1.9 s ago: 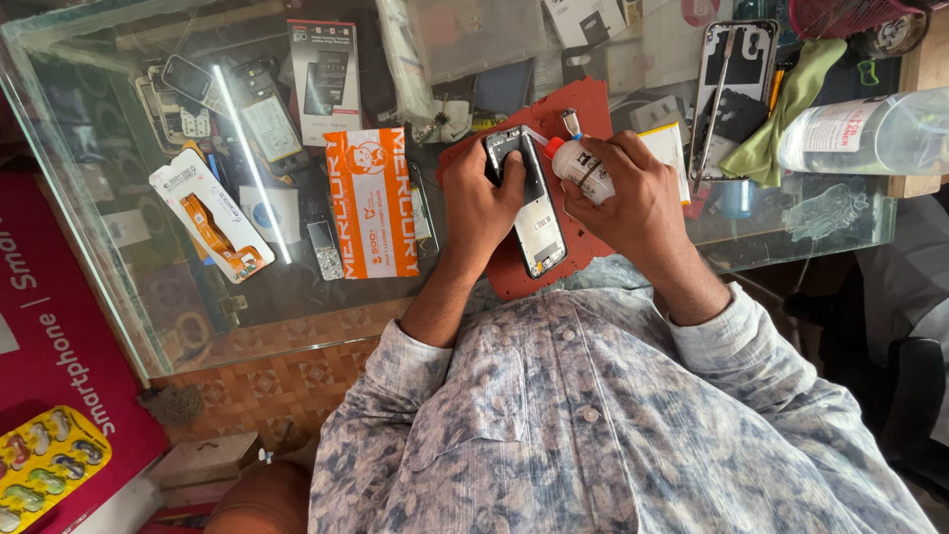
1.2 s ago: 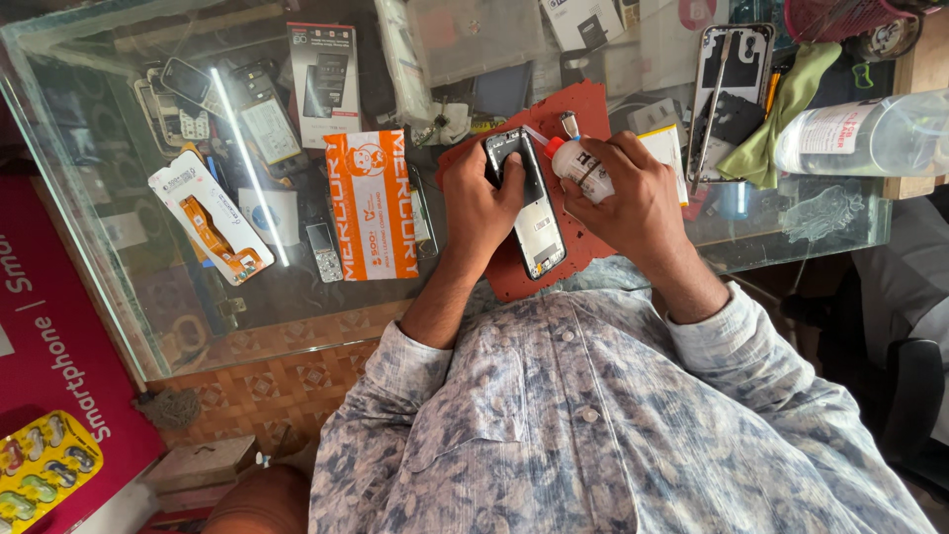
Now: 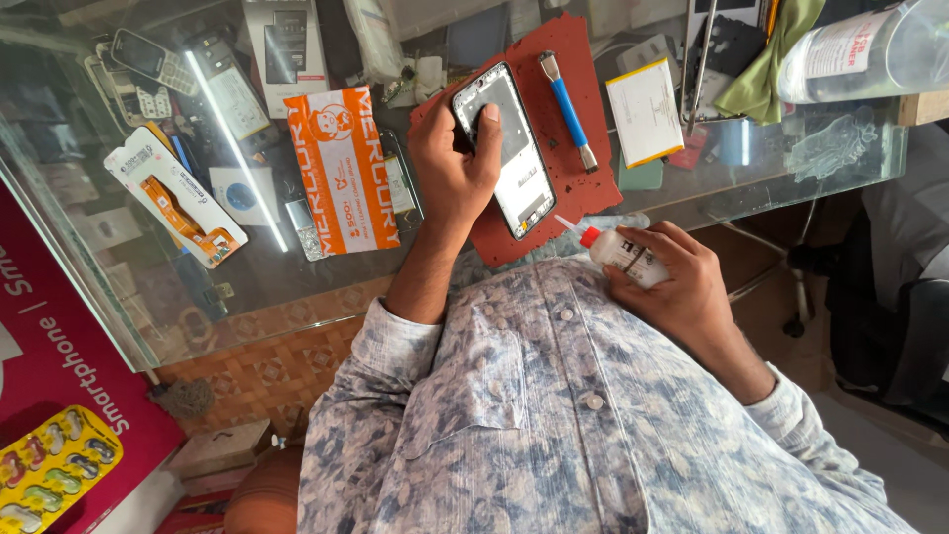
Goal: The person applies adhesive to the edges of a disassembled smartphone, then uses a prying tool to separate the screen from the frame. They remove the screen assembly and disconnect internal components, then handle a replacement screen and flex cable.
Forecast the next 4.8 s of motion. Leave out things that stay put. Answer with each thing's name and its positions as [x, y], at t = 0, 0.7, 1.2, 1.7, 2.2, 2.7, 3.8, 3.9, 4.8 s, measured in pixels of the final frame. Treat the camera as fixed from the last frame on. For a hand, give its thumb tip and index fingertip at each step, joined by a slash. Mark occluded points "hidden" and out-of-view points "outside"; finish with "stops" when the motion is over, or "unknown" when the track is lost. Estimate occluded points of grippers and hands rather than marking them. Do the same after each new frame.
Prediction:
disassembled smartphone frame: [504, 150] [506, 152] [506, 155] [512, 168] [511, 166] [514, 164] [518, 161] stops
small glue bottle with red cap: [626, 257] [625, 246] [612, 223] [578, 143] [584, 164] [617, 231] [625, 252] [619, 245] [891, 110]
left hand: [492, 107]/[485, 98] [494, 110]/[489, 100] [491, 108]/[483, 117] [501, 113]/[491, 123] [501, 113]/[494, 124] [505, 111]/[493, 127] [507, 106]/[499, 120] [508, 105]/[499, 117] [510, 103]/[503, 96]
right hand: [610, 274]/[623, 230] [609, 262]/[626, 219] [596, 239]/[612, 196] [564, 161]/[581, 112] [571, 179]/[586, 134] [600, 240]/[613, 196] [607, 266]/[622, 223] [603, 264]/[619, 218] [896, 115]/outside

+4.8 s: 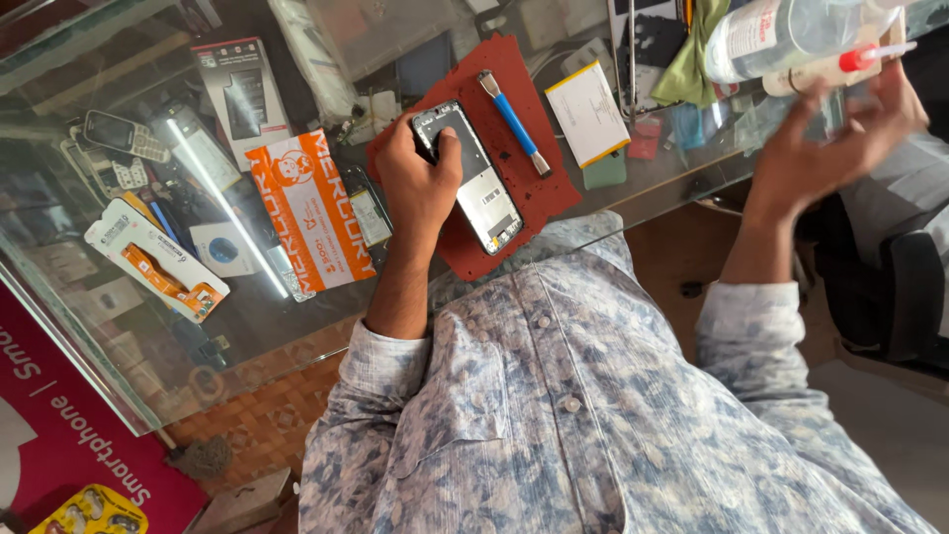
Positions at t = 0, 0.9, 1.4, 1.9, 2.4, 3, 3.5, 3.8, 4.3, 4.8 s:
blue-handled metal prying tool: [515, 123] [480, 110] [482, 115] [500, 146] [513, 181] [530, 218] [524, 200] [519, 197] [522, 200] [520, 206]
right hand: [813, 85]/[882, 76] [488, 131]/[470, 109] [500, 135]/[475, 108] [513, 163]/[493, 136] [526, 183]/[508, 167] [546, 224]/[528, 199] [549, 238]/[528, 208] [545, 234]/[526, 200] [542, 236]/[529, 211] [527, 205]/[516, 184]

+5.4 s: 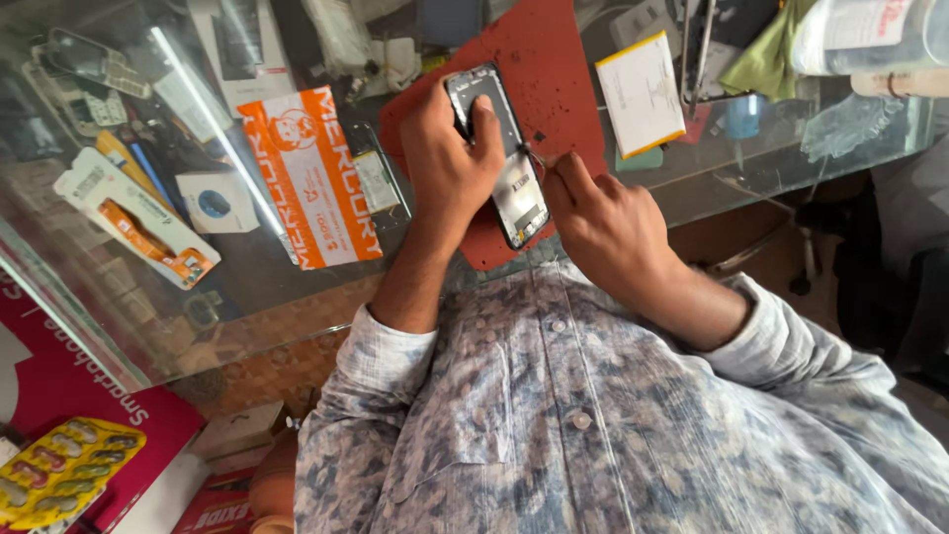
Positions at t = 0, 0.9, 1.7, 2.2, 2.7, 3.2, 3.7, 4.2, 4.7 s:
disassembled smartphone frame: [498, 156] [496, 155] [495, 157] [496, 160] [492, 154] [486, 148] [487, 143] [466, 155] [479, 159]
blue-handled metal prying tool: [547, 168] [550, 170] [523, 106] [528, 129] [541, 153] [560, 215] [558, 201] [552, 165] [564, 184]
left hand: [485, 95]/[476, 89] [481, 91]/[474, 93] [482, 97]/[472, 104] [479, 100]/[471, 85] [478, 98]/[473, 99] [473, 89]/[467, 87] [473, 82]/[466, 81] [454, 122]/[405, 98] [465, 136]/[433, 120]
right hand: [558, 170]/[544, 135] [576, 183]/[552, 148] [551, 154]/[530, 114] [546, 145]/[529, 113] [579, 210]/[555, 171] [582, 234]/[559, 188] [588, 246]/[572, 203] [574, 200]/[562, 169] [579, 208]/[566, 181]

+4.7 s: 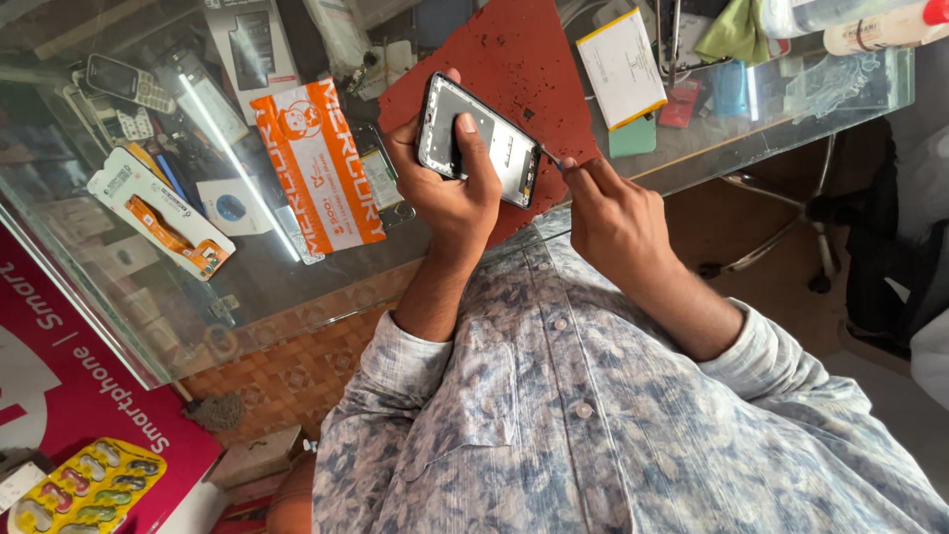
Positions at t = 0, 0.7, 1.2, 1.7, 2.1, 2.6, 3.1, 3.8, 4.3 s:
disassembled smartphone frame: [479, 141] [494, 172] [467, 114] [459, 109] [465, 111] [483, 137] [477, 124] [502, 152] [498, 153]
blue-handled metal prying tool: [562, 166] [561, 150] [546, 134] [550, 154] [547, 156] [573, 179] [577, 160] [587, 124] [552, 85]
left hand: [465, 119]/[434, 106] [493, 154]/[452, 155] [455, 79]/[419, 60] [447, 72]/[415, 52] [457, 68]/[425, 35] [485, 110]/[453, 92] [473, 90]/[441, 70] [482, 89]/[471, 90] [480, 90]/[468, 87]
right hand: [578, 189]/[564, 162] [579, 194]/[573, 155] [579, 172]/[559, 141] [577, 182]/[552, 145] [583, 196]/[557, 161] [578, 184]/[570, 174] [585, 176]/[572, 159] [583, 128]/[573, 105] [536, 95]/[521, 74]

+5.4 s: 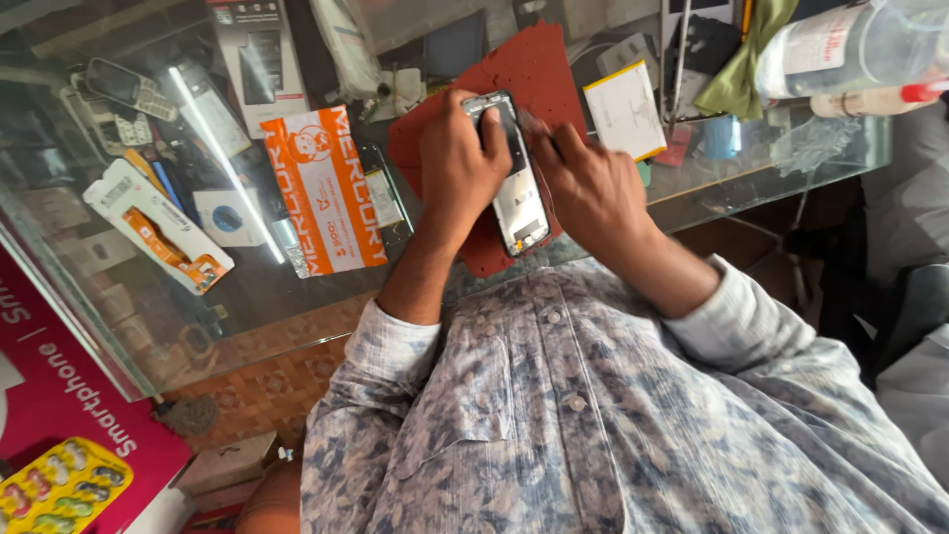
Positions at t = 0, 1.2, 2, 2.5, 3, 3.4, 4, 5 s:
disassembled smartphone frame: [507, 174] [500, 165] [482, 165] [504, 150] [501, 158] stops
blue-handled metal prying tool: [544, 132] [556, 212] [572, 190] [556, 181] [535, 141] [531, 125] [538, 135] [569, 171]
right hand: [548, 160]/[532, 114] [568, 230]/[552, 196] [597, 221]/[598, 179] [589, 220]/[577, 170] [564, 182]/[551, 123] [556, 163]/[537, 107] [543, 155]/[525, 96] [574, 189]/[549, 133]

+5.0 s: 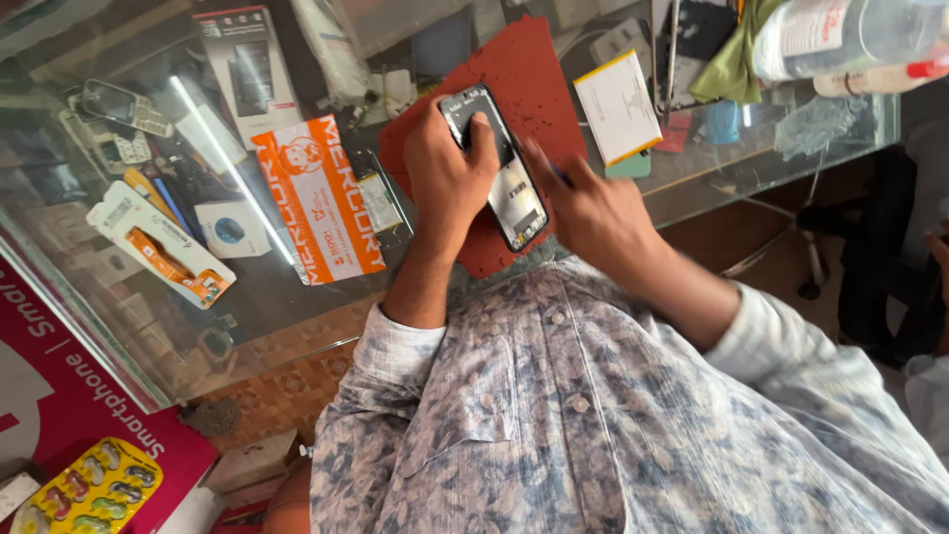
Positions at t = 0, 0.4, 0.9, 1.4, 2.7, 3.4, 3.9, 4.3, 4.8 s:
blue-handled metal prying tool: [560, 177] [590, 231] [509, 100] [535, 118] [590, 122] [593, 126] [593, 126] [593, 126] hidden
right hand: [565, 196]/[537, 142] [606, 245]/[565, 195] [529, 148]/[508, 91] [538, 165]/[513, 92] [613, 140]/[614, 98] unknown

